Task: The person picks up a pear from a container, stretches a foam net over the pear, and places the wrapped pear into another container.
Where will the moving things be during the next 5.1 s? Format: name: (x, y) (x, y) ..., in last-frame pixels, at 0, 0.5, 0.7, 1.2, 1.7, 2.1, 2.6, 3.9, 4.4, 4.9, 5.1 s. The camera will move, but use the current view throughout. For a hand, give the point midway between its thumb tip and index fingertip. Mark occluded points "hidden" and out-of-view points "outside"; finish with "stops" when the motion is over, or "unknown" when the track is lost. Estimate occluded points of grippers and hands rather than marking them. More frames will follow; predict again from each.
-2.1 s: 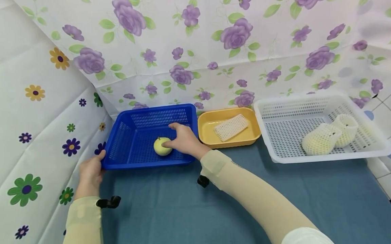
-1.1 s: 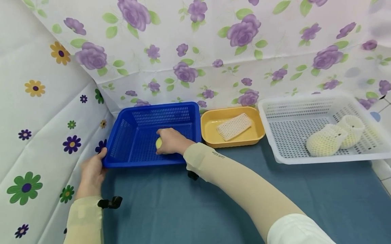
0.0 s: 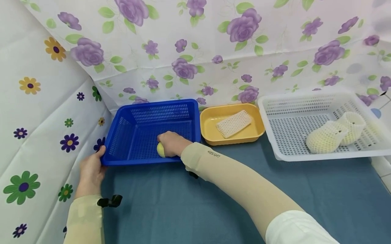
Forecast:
yellow-green pear: (162, 149) (168, 145) (170, 141) (185, 137) (221, 134) (236, 136) (241, 141) (242, 140) (238, 145) (237, 151) (236, 154)
left hand: (106, 145) (105, 146) (105, 146) (103, 147) (104, 147) (103, 148) (102, 144) (203, 134) (226, 146) (231, 150) (232, 153)
right hand: (160, 146) (165, 145) (167, 141) (180, 136) (214, 132) (229, 133) (235, 139) (236, 138) (232, 144) (232, 148) (233, 152)

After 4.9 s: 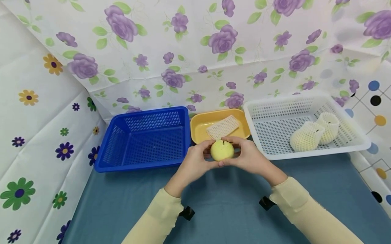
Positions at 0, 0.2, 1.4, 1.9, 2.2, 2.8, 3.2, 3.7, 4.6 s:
yellow-green pear: (222, 151) (223, 154) (228, 163) stops
left hand: (217, 151) (219, 154) (224, 162) (223, 164) (223, 165) (217, 160) (213, 151) (211, 145) (201, 143)
right hand: (218, 149) (220, 152) (226, 161) (226, 163) (225, 162) (225, 161) (224, 149) (218, 127) (210, 128)

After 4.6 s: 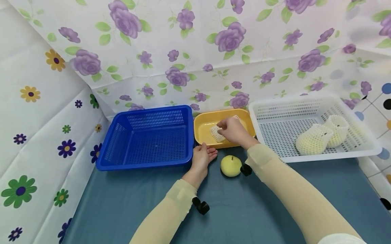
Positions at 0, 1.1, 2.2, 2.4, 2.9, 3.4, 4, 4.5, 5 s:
white foam net sleeve: (222, 132) (226, 130) (223, 131) (223, 131) (227, 133) (228, 136) (229, 131) (223, 120) (229, 116)
left hand: (205, 143) (204, 144) (204, 143) (204, 144) (210, 144) (215, 137) (221, 139) (210, 132) (215, 130)
right hand: (214, 128) (220, 138) (223, 133) (223, 130) (227, 128) (230, 130) (229, 132) (231, 132) (228, 135)

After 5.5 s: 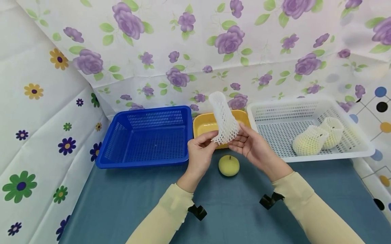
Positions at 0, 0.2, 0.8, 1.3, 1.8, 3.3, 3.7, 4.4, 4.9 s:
white foam net sleeve: (224, 119) (226, 121) (233, 145) (232, 155) (236, 158) (231, 151) (232, 153) (230, 155) (230, 157)
left hand: (217, 135) (219, 136) (217, 133) (219, 136) (222, 138) (219, 145) (219, 148) (218, 152) (218, 154)
right hand: (233, 128) (233, 127) (235, 135) (229, 136) (226, 142) (233, 146) (234, 150) (232, 154) (232, 154)

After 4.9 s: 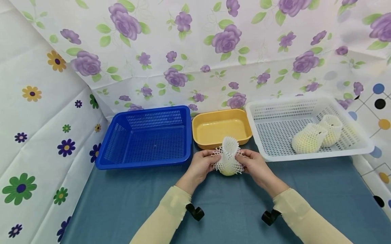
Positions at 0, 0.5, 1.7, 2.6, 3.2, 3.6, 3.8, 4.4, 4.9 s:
left hand: (217, 153) (216, 154) (215, 155) (214, 154) (217, 154) (219, 159) (222, 161) (225, 162) (226, 162)

